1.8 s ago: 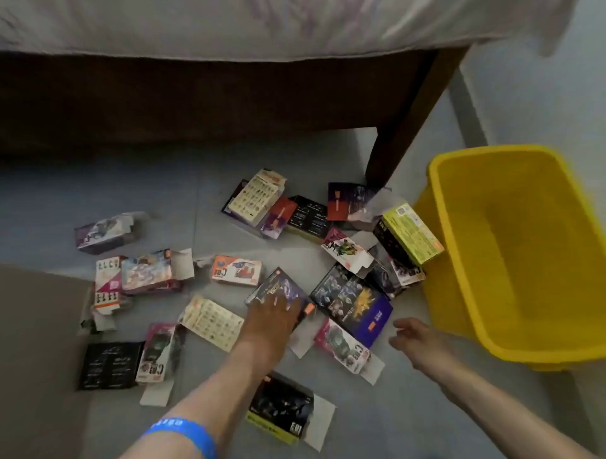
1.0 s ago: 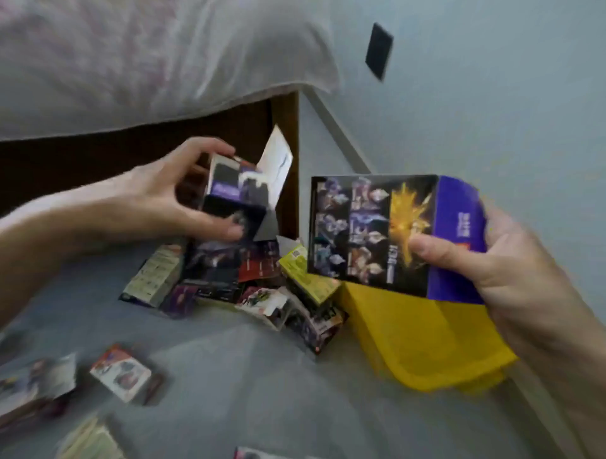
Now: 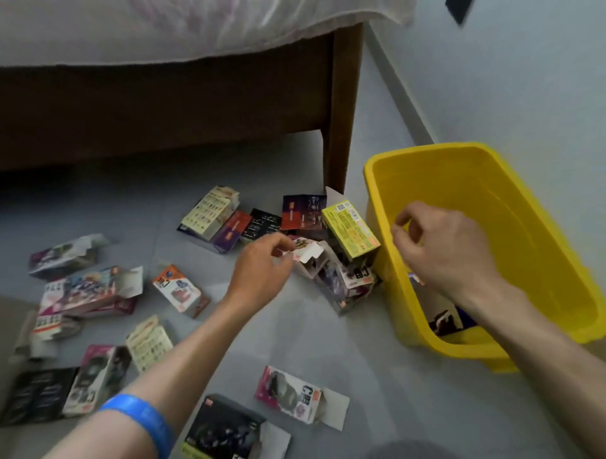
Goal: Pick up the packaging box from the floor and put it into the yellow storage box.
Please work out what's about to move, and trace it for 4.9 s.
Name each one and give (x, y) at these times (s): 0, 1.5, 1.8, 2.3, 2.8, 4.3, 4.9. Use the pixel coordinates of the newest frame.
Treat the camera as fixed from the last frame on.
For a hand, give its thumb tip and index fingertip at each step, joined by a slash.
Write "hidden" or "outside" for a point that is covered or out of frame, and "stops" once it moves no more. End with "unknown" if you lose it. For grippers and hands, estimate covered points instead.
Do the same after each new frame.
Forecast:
dark purple figure box with white flap: (333, 282) (342, 269) (486, 217) (536, 226) (503, 293) stops
purple and red robot box: (225, 232) (225, 232) (225, 232) (225, 232) (225, 232) (235, 223) (479, 195)
left hand: (291, 255)/(296, 251) (332, 265)/(340, 212) (443, 227)/(453, 179) (438, 261)/(445, 235) (419, 275)/(442, 257) (222, 242)/(220, 184) (397, 234)/(403, 215)
right hand: (392, 225)/(398, 228) (378, 246)/(437, 181) (518, 203)/(521, 178) (577, 211)/(570, 205) (531, 290)/(535, 284) (249, 163)/(246, 177) (484, 206)/(516, 171)

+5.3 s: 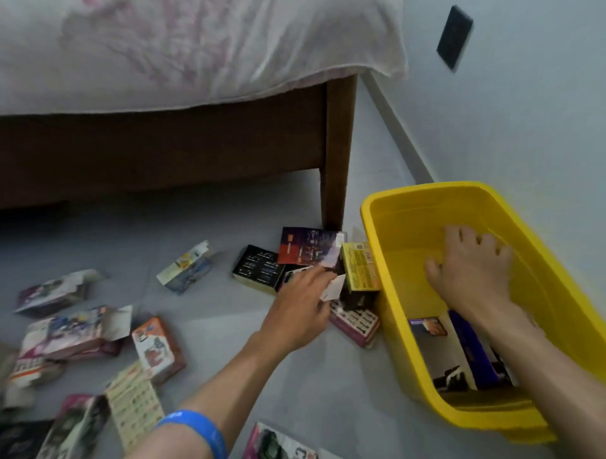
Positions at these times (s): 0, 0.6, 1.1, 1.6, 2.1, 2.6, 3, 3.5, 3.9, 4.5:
purple and red robot box: (467, 258) (445, 285) stops
red and purple robot box: (309, 247) (309, 247) (269, 266) (233, 310) (258, 317) (448, 253) (481, 273) stops
black and yellow car box: (360, 273) (360, 273) (360, 273) (360, 273) (360, 273) (360, 273) (335, 279) (377, 221) (410, 273) (408, 305)
pink and white toy box: (301, 278) (301, 278) (301, 278) (301, 278) (301, 278) (301, 278) (301, 363) (279, 281) (329, 258) (457, 217)
black and yellow car box: (259, 268) (249, 266) (201, 322) stops
pink and white toy box: (74, 426) (74, 426) (74, 426) (101, 408) (95, 396) stops
left hand: (323, 302)/(329, 272) (258, 319)/(269, 273) (122, 356)/(119, 337) (97, 384)/(84, 373) (258, 306)/(223, 245) (360, 273)/(365, 251) (277, 370)/(300, 331) (282, 301)/(268, 278) (336, 272)/(319, 247) (408, 298)/(405, 263)
right hand: (421, 259)/(436, 237) (286, 291)/(286, 271) (266, 305)/(274, 258) (219, 316)/(224, 283) (258, 292)/(262, 280) (456, 253)/(485, 239) (327, 309)/(328, 280) (390, 244)/(422, 219) (408, 270)/(430, 268) (457, 210)/(493, 201)

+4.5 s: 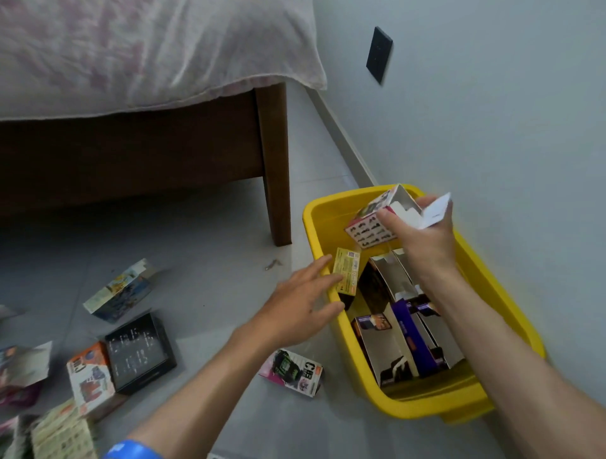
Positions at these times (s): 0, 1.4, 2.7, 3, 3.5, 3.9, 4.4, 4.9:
pink and white toy box: (383, 218) (362, 287) (344, 250) (344, 257) (338, 265) (338, 265) (338, 265) hidden
pink and white toy box: (293, 372) (293, 372) (293, 372) (293, 372) (293, 372) (272, 371) (358, 220) (353, 251)
pink and white toy box: outside outside outside outside outside outside outside (272, 373)
left hand: (346, 299)/(343, 265) (344, 302)/(348, 276) (331, 309)/(335, 285) (342, 304)/(344, 281) (270, 393)/(286, 351) (229, 333)/(232, 313) (233, 390)/(244, 359) (259, 384)/(282, 334)
right hand: (381, 210)/(413, 201) (328, 268)/(335, 264) (333, 285)/(333, 266) (339, 282)/(339, 267) (277, 362)/(269, 339) (297, 385)/(280, 343) (377, 247)/(379, 188) (278, 400)/(272, 334)

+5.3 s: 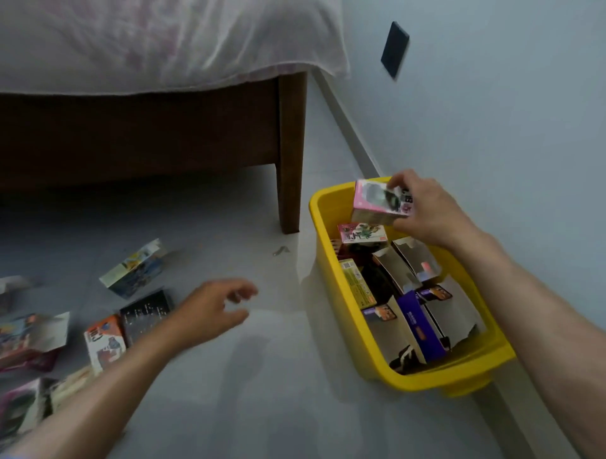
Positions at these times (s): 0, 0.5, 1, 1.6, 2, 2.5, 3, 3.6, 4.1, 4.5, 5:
pink and white toy box: (383, 202) (356, 222) stops
black and yellow car box: outside outside (252, 336) (332, 272) (373, 243) (356, 264) (366, 269) stops
black and yellow car box: (145, 315) (145, 315) (145, 315) (145, 315) (145, 315) (145, 315) (167, 315) (325, 272) (442, 199) (401, 212) (402, 215)
left hand: (247, 319)/(257, 298) outside (252, 364)/(267, 293) (318, 315)/(326, 221) (327, 269)/(324, 207) (214, 334)/(222, 318) (192, 332)/(171, 322) (315, 231)/(325, 247) (366, 242)/(382, 213) (369, 241)/(365, 220) (267, 263)/(265, 238)
right hand: (392, 223)/(388, 188) (265, 335)/(257, 317) (279, 338)/(306, 287) (350, 255)/(363, 237) (384, 241)/(414, 243) (357, 277)/(382, 286) (241, 323)/(241, 321) (340, 248)/(352, 229) (448, 206)/(461, 202) (388, 231)/(395, 206) (266, 254)/(262, 238)

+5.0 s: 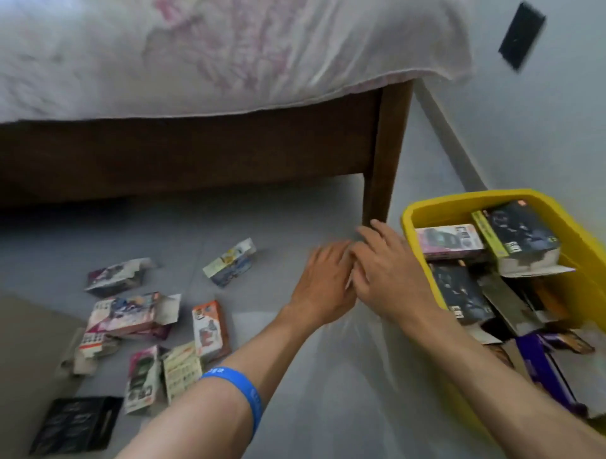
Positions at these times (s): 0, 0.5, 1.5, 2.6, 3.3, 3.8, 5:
pink and white toy box: (143, 379) (144, 365) (147, 335) (487, 298) hidden hidden hidden
cream and light blue box: (183, 370) (183, 370) (226, 372) (588, 328) (586, 339) stops
cream and light blue box: (230, 263) (230, 263) (230, 263) (230, 263) (230, 263) (227, 258) (524, 336)
orange and white toy box: (210, 329) (201, 328) (242, 311) (242, 311) (242, 311) (229, 305) (573, 319)
left hand: (346, 278)/(344, 251) (162, 360)/(152, 330) (128, 326)/(126, 314) (501, 288)/(473, 250) (372, 284)/(372, 266) (214, 290)/(220, 267) (537, 344)/(508, 307)
right hand: (346, 269)/(343, 252) (218, 348)/(174, 331) (218, 423)/(214, 376) (567, 286)/(570, 277) (413, 277)/(408, 271) (236, 327)/(230, 289) (543, 316)/(554, 275)

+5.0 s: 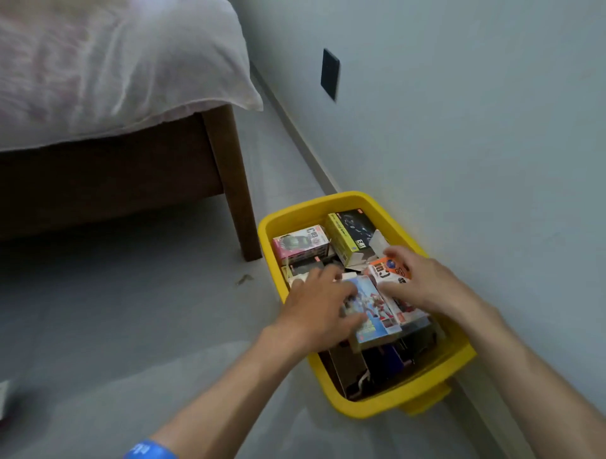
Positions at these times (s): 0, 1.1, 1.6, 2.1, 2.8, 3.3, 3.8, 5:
orange and white toy box: (395, 287) (304, 264) (304, 264) (304, 264) (304, 264) (304, 264) (304, 264) hidden
orange and white toy box: outside outside outside outside (121, 395) (286, 198) (322, 227) hidden
colourful cartoon robot box: outside outside outside outside (184, 403) (305, 298) (375, 219) hidden
pink and white toy box: outside outside outside outside (193, 438) (193, 438) (193, 438) (175, 432)
left hand: (367, 314)/(351, 289) (265, 277)/(260, 264) outside outside (119, 409)/(122, 363) (291, 218)/(272, 179) (309, 246)/(312, 222) outside
right hand: (375, 290)/(379, 256) (299, 243)/(324, 239) (16, 434)/(21, 414) outside (163, 451)/(184, 384) (303, 324)/(296, 251) (359, 245)/(388, 218) outside/(136, 432)

